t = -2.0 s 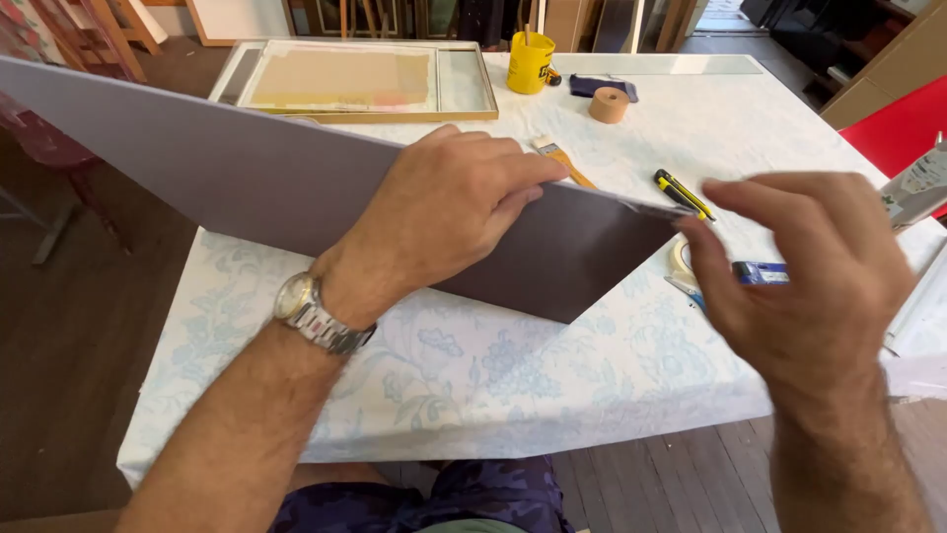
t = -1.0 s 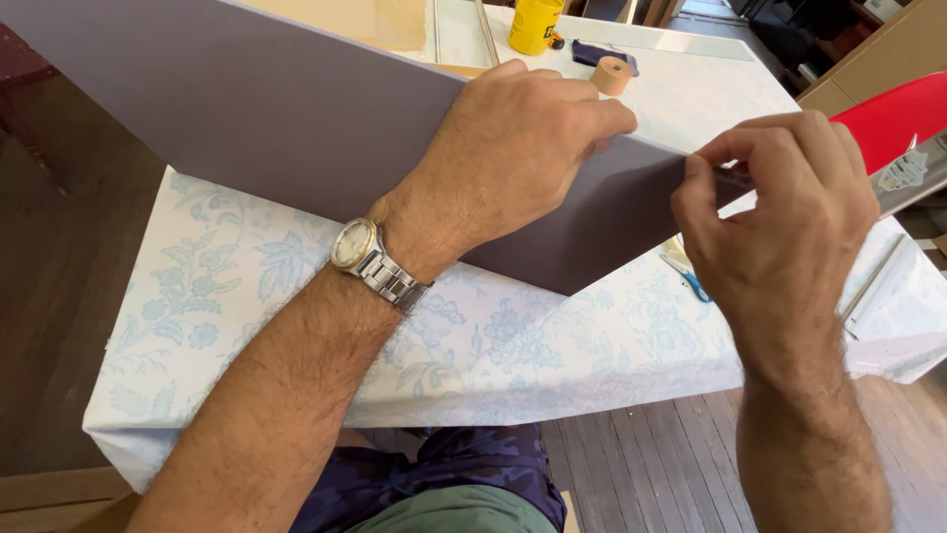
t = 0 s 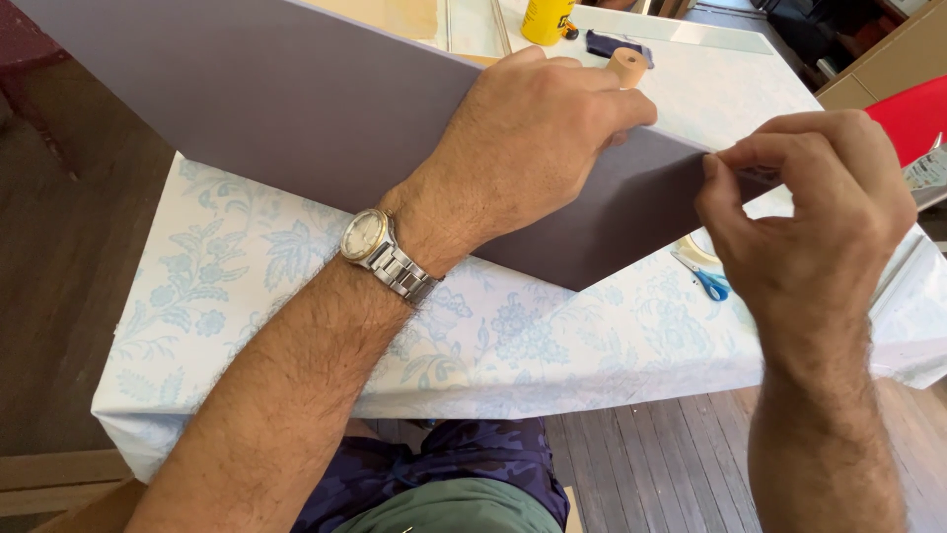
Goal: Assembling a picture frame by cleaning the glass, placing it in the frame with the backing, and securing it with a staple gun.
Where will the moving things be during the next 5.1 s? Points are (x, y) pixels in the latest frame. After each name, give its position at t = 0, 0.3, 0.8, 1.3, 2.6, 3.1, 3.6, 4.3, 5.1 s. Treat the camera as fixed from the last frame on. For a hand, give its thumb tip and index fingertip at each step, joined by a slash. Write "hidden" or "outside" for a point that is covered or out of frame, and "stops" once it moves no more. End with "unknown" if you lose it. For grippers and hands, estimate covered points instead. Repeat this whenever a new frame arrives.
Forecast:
purple-covered backing board: (382, 136) (382, 136) (382, 137) (384, 137) (386, 139) (388, 136) (395, 137) (421, 135) (411, 139)
small strip of clear tape: (743, 175) (743, 175) (743, 175) (743, 175) (726, 163) (726, 157) (728, 165) hidden hidden
left hand: (589, 117)/(597, 150) (585, 118)/(599, 154) (586, 121)/(603, 154) (588, 117)/(609, 150) (590, 118)/(608, 149) (589, 113)/(607, 145) (593, 118)/(615, 144) (592, 121)/(635, 138) (589, 127)/(632, 143)
right hand: (727, 144)/(735, 159) (727, 149)/(738, 155) (739, 152)/(742, 161) (721, 160)/(767, 154) (748, 153)/(769, 162) (740, 143)/(748, 169) (736, 163)/(754, 183) (738, 164)/(751, 175) (753, 172)/(753, 180)

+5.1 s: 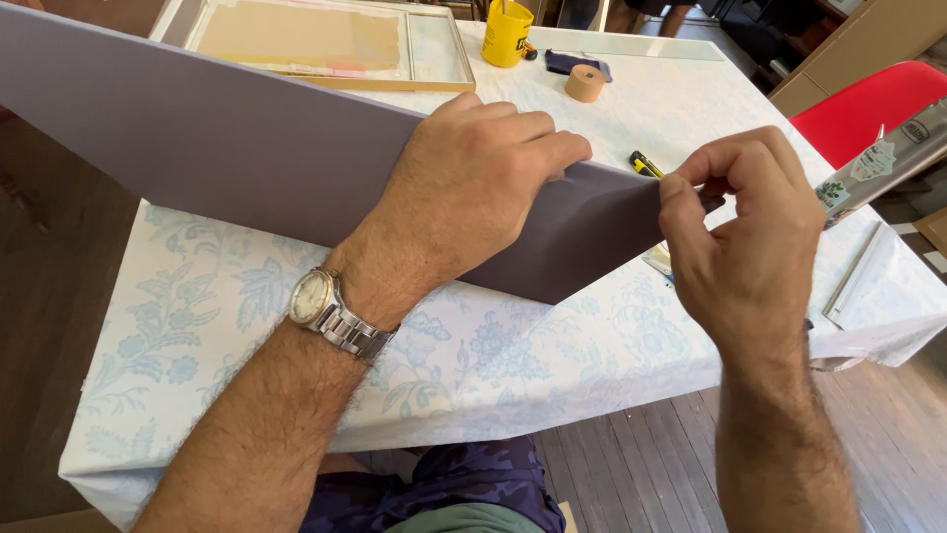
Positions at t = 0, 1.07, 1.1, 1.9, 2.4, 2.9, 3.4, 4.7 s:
left hand: (525, 151)/(568, 164) (579, 167)/(614, 176) (578, 167)/(617, 175) (577, 171)/(621, 182) (575, 167)/(619, 174) (580, 172)/(616, 181) (569, 169)/(609, 168) (571, 172)/(610, 175)
right hand: (685, 182)/(684, 190) (673, 178)/(679, 183) (675, 180)/(680, 183) (686, 178)/(685, 188) (670, 180)/(683, 153) (669, 174)/(683, 159) (639, 170)/(658, 157) (627, 221)/(666, 169)

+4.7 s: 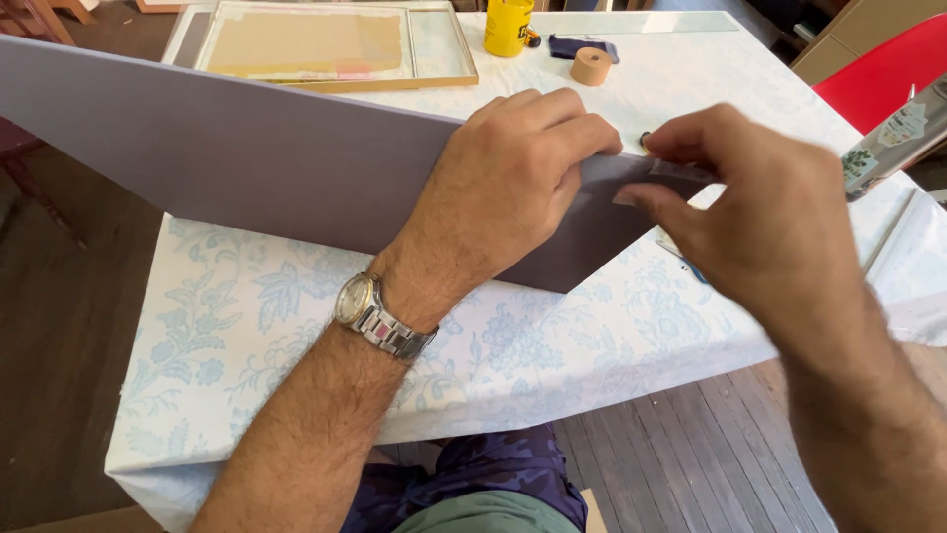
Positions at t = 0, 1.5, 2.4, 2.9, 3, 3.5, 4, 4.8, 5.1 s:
purple-covered backing board: (363, 178) (367, 173) (380, 174) (393, 177) (394, 177) (395, 173) (403, 175) (412, 172) (414, 171)
small strip of clear tape: (678, 172) hidden (671, 170) (682, 174) (684, 174) (687, 168) (677, 170) (742, 172) (750, 173)
left hand: (562, 157)/(601, 157) (587, 139)/(594, 160) (582, 141)/(591, 164) (593, 147)/(596, 166) stops
right hand: (626, 203)/(663, 147) (650, 193)/(660, 164) (666, 137)/(663, 154) (702, 119)/(686, 151) (706, 118)/(689, 150) (756, 148)/(782, 97) (687, 126)/(688, 157) (777, 139)/(783, 147) (800, 142)/(803, 145)

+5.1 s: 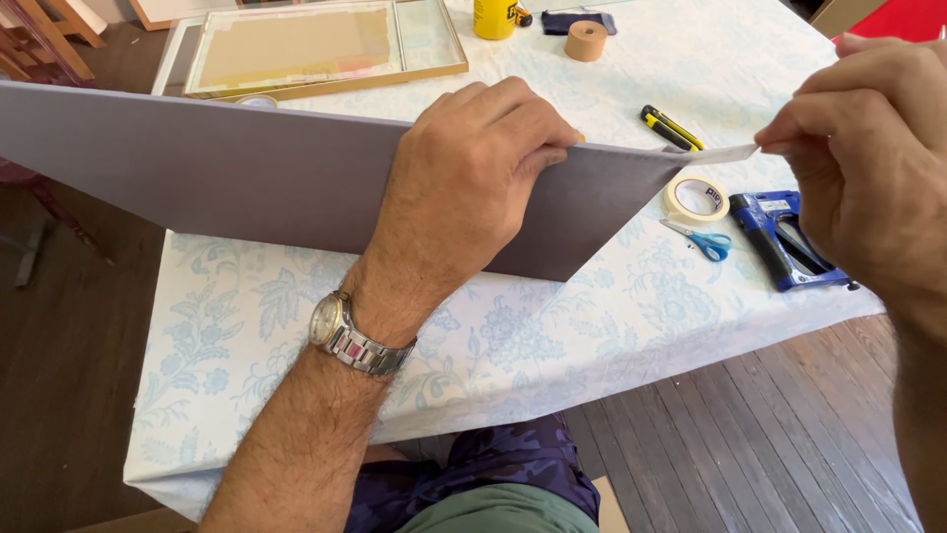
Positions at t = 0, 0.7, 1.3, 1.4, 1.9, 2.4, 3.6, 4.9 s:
purple-covered backing board: (358, 184) (359, 156) (366, 132) (366, 131) (364, 185) (378, 186) (371, 175) (369, 315)
left hand: (554, 141)/(563, 147) (559, 78)/(574, 81) outside/(569, 5) outside/(564, 9) (520, 131)/(570, 139) (524, 138)/(555, 159) (548, 112)/(564, 127) (464, 371)/(457, 379)
right hand: (774, 116)/(781, 118) (687, 219)/(675, 211) (673, 257)/(656, 242) (667, 249)/(665, 235) (657, 241)/(657, 227) (658, 131)/(712, 99) (710, 169)/(692, 152) (634, 311)/(622, 300)

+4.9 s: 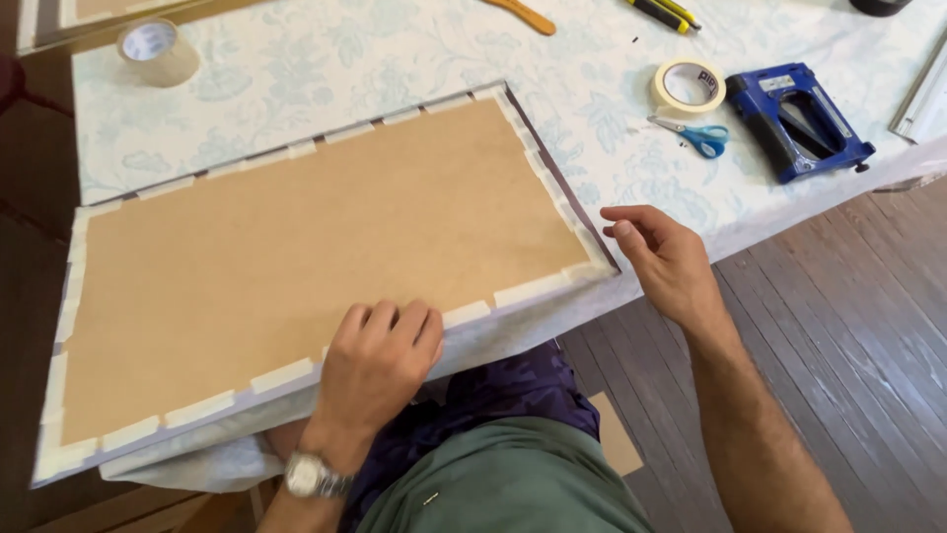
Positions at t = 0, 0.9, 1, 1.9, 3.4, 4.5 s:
purple-covered backing board: (318, 266) (329, 247) (328, 245) (356, 240) (336, 246) (335, 261)
left hand: (430, 316)/(424, 325) (457, 327)/(438, 307) (433, 330)/(414, 312) (82, 355)/(56, 345) (543, 30)/outside (47, 369)/(35, 355)
right hand: (617, 223)/(603, 211) (603, 266)/(593, 259) (610, 256)/(605, 233) (576, 189)/(585, 169) (586, 190)/(589, 186) (567, 151)/(560, 169)

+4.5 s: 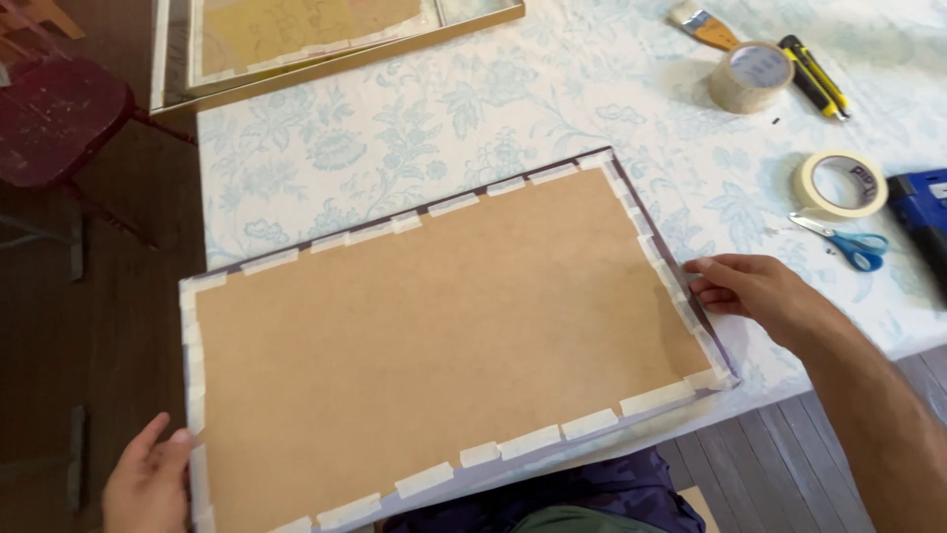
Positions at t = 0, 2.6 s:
purple-covered backing board: (444, 343) (693, 77)
left hand: (184, 437)/(171, 418) (102, 190)/(128, 190)
right hand: (704, 262)/(686, 270) (712, 107)/(692, 108)

